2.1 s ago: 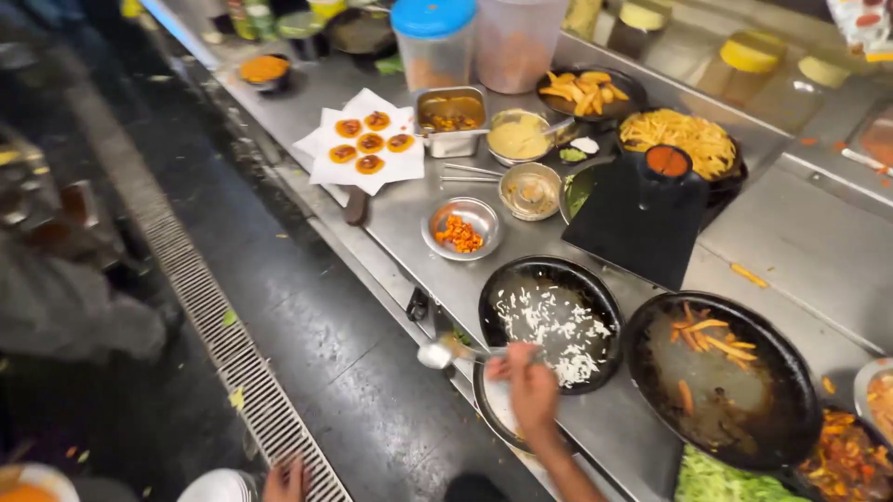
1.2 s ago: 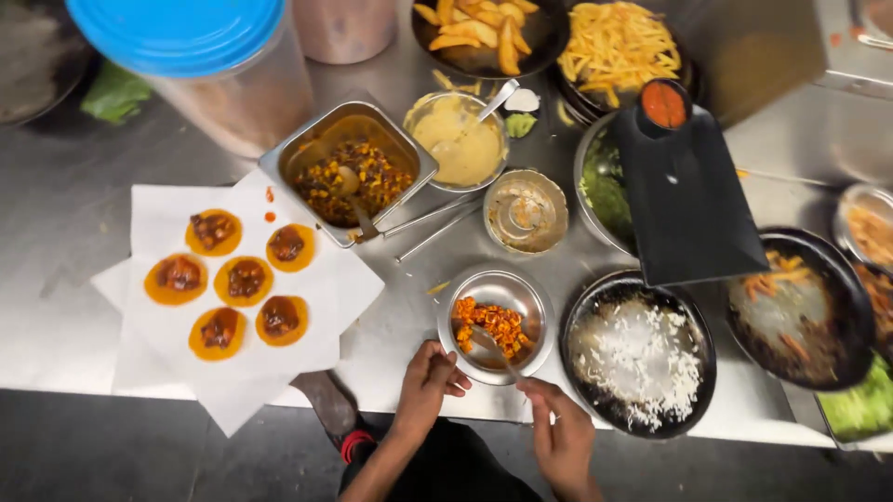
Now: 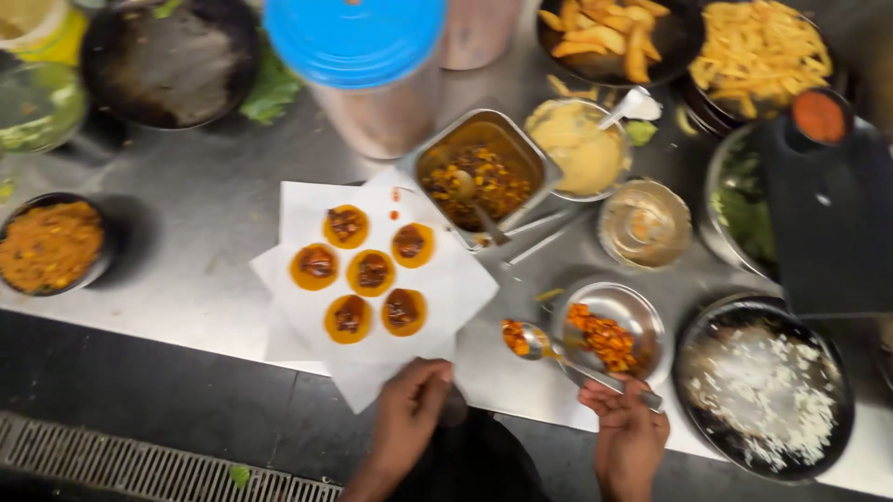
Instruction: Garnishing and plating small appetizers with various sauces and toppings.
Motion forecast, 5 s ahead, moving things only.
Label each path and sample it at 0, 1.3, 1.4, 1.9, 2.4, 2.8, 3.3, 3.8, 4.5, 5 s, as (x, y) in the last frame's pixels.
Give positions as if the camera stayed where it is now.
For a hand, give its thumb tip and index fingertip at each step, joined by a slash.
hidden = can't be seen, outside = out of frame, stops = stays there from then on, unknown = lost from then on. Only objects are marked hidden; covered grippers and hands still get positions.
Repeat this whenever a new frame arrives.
metal spoon: (575, 367) (405, 360) (410, 360) (641, 387) (622, 390) (617, 392) (615, 387) (550, 359) (332, 335) (434, 339)
left hand: (446, 378)/(449, 373) (357, 330)/(356, 296) (362, 332)/(363, 290) (464, 370)/(456, 330) (545, 347)/(549, 338) (545, 346)/(552, 339) (544, 360)/(556, 337) (353, 370)/(362, 358) (313, 333)/(295, 306) (329, 345)/(314, 309)
right hand: (635, 388)/(616, 390) (441, 399)/(432, 381) (440, 396)/(431, 378) (661, 444)/(657, 424) (640, 423)/(641, 408) (635, 419)/(633, 403) (645, 413)/(632, 395) (600, 377)/(584, 367) (357, 372)/(351, 354) (485, 385)/(477, 369)

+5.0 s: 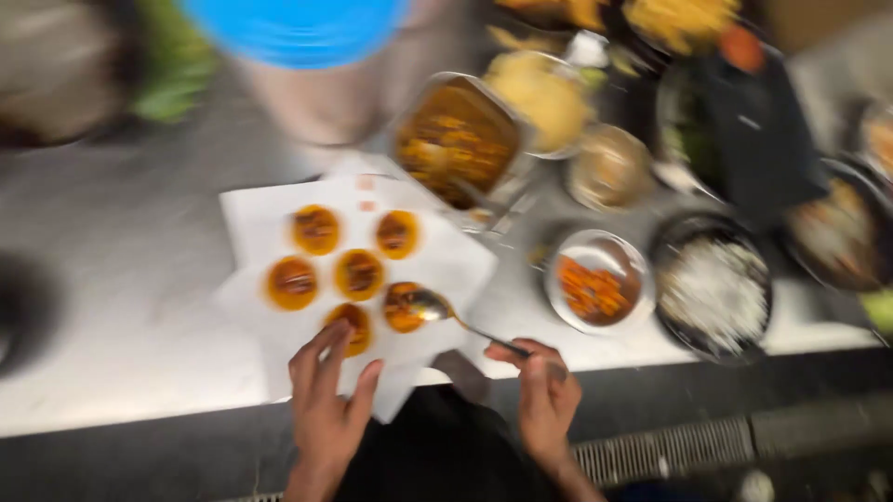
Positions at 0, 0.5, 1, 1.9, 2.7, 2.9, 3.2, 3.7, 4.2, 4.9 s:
metal spoon: (474, 330) (635, 334) (638, 342) (464, 290) (453, 320) (581, 327) (649, 348) (616, 349) (601, 332) (455, 266)
small steel bowl of orange diced topping: (597, 280) (603, 308) (618, 297) (605, 306) (605, 306) (605, 306) (605, 306) (604, 308) (599, 302) (584, 306)
left hand: (382, 364)/(355, 330) (560, 325)/(549, 305) (562, 310)/(569, 313) (357, 321)/(349, 306) (338, 310)/(335, 289) (349, 305)/(340, 287) (546, 325)/(535, 300) (547, 311)/(550, 314) (537, 314)/(538, 307) (387, 257)/(378, 230)
right hand: (541, 363)/(525, 349) (659, 352)/(650, 337) (664, 363)/(647, 347) (513, 297)/(495, 290) (494, 355)/(485, 333) (627, 375)/(616, 356) (669, 374)/(663, 359) (631, 369)/(625, 355) (642, 357)/(627, 346) (492, 289)/(480, 277)

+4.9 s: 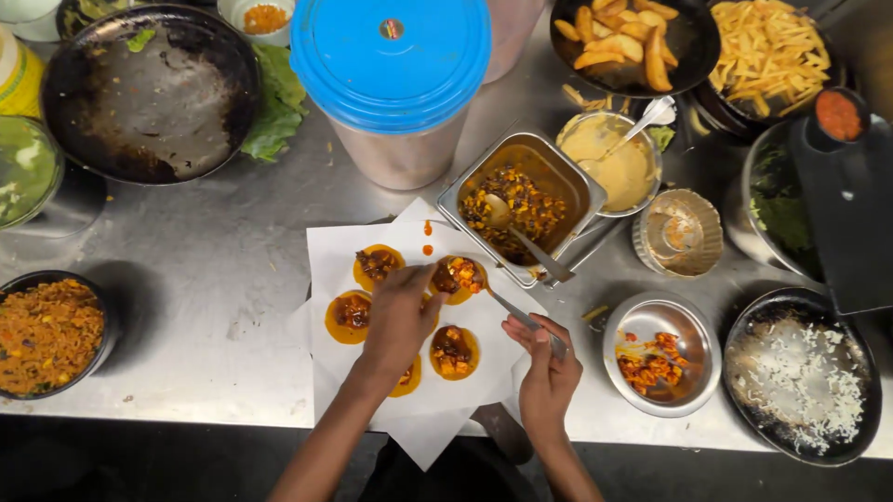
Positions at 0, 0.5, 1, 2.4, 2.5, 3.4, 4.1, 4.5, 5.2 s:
metal spoon: (505, 304) (502, 317) (698, 414) (555, 372) (500, 359) (354, 351) (673, 428) (678, 428) (640, 406)
small steel bowl of orange diced topping: (661, 353) (661, 353) (661, 353) (661, 353) (661, 353) (661, 353) (624, 360) (639, 364) (633, 357)
left hand: (436, 291)/(429, 264) (451, 290)/(447, 270) (560, 378)/(552, 352) (392, 381)/(397, 370) (350, 366)/(351, 355) (315, 349)/(293, 321) (572, 359)/(566, 357) (588, 362)/(588, 371) (590, 369)/(592, 367)
right hand: (544, 333)/(532, 318) (526, 360)/(524, 340) (730, 468)/(723, 444) (614, 389)/(594, 376) (561, 371)/(544, 361) (388, 389)/(384, 372) (689, 466)/(686, 449) (697, 477)/(693, 458) (671, 446)/(654, 420)

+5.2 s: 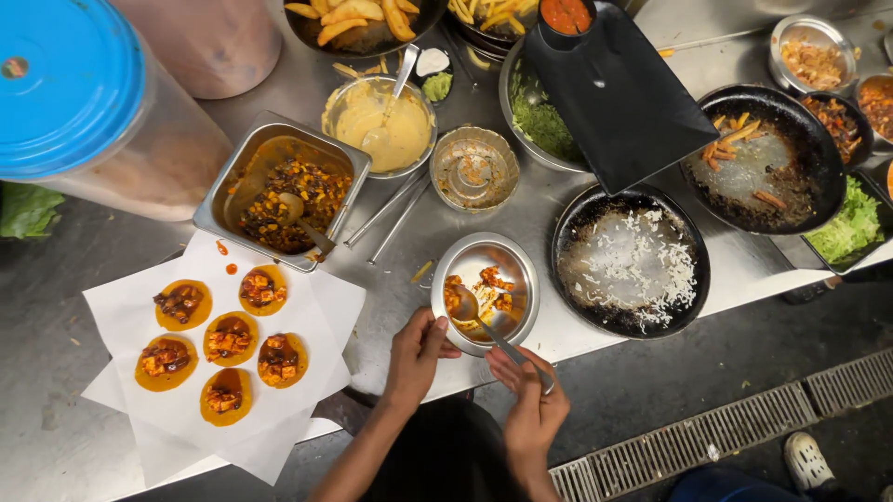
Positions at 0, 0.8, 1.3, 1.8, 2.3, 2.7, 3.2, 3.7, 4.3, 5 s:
metal spoon: (497, 339) (410, 332) (145, 333) (106, 345) (497, 332) (484, 349) (507, 333) (271, 325) (147, 345) (450, 324)
left hand: (444, 321)/(451, 317) (304, 382)/(316, 367) (105, 335)/(95, 311) (105, 343)/(105, 321) (294, 346)/(293, 321) (433, 324)/(426, 298) (433, 331)/(421, 299) (112, 368)/(104, 347) (145, 346)/(125, 343) (146, 342)/(139, 324)
right hand: (530, 366)/(517, 347) (452, 351)/(443, 334) (185, 362)/(182, 337) (151, 386)/(131, 364) (516, 381)/(513, 358) (510, 381)/(505, 360) (553, 355)/(534, 340) (313, 340)/(304, 326) (183, 391)/(158, 363) (468, 387)/(461, 360)

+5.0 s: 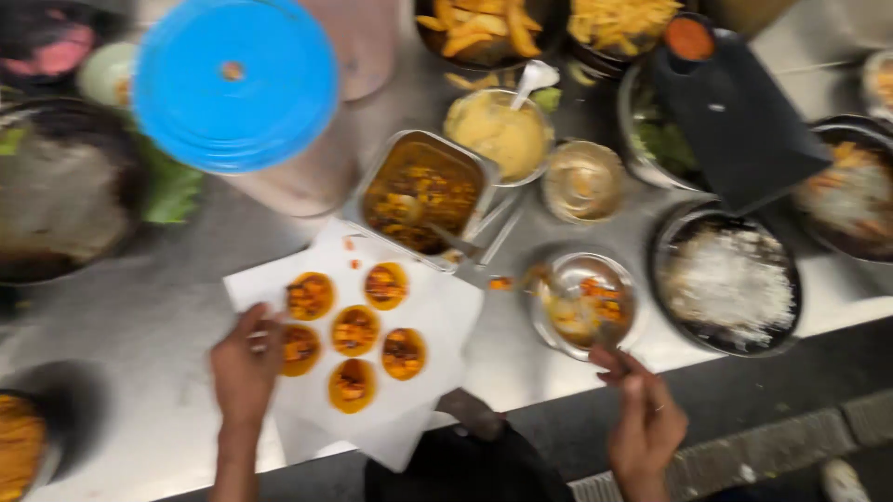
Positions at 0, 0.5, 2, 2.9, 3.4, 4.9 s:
metal spoon: (579, 315) (624, 325) (419, 390) (634, 324) (615, 315) (474, 350)
small steel bowl of orange diced topping: (587, 301) (572, 297) (548, 321) (576, 296) (592, 303) (573, 301)
left hand: (270, 329)/(259, 312) (548, 345)/(532, 325) (381, 397)/(377, 392) (551, 344)/(548, 335) (571, 340)/(543, 318) (279, 415)/(241, 400)
right hand: (603, 370)/(589, 348) (653, 348)/(641, 329) (465, 424)/(449, 404) (670, 344)/(653, 330) (668, 311)/(650, 307) (526, 369)/(509, 355)

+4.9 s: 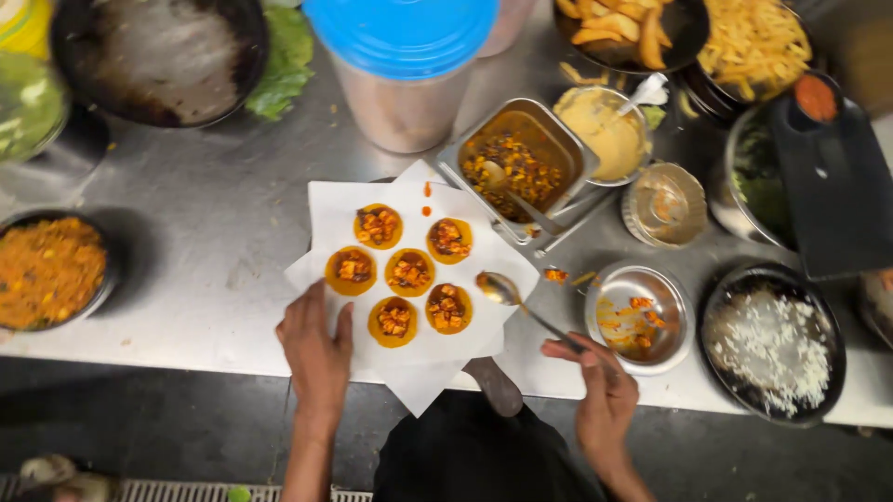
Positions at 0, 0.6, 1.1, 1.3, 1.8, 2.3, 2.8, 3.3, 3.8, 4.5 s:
metal spoon: (541, 321) (700, 355) (636, 378) (638, 372) (457, 284) (384, 267) (622, 324) (618, 349) (598, 346) (591, 359)
left hand: (351, 308)/(325, 282) (385, 321)/(355, 298) (592, 368)/(580, 317) (593, 382)/(577, 318) (318, 279)/(308, 256) (337, 275)/(323, 256) (544, 310)/(547, 291) (559, 294)/(580, 272) (557, 302)/(569, 293) (547, 337)/(555, 321)
right hand: (588, 354)/(572, 338) (713, 380)/(711, 364) (670, 414)/(655, 396) (682, 409)/(663, 391) (503, 303)/(489, 290) (414, 305)/(401, 290) (664, 388)/(649, 368) (634, 391)/(631, 374) (614, 389)/(596, 373) (627, 383)/(610, 367)

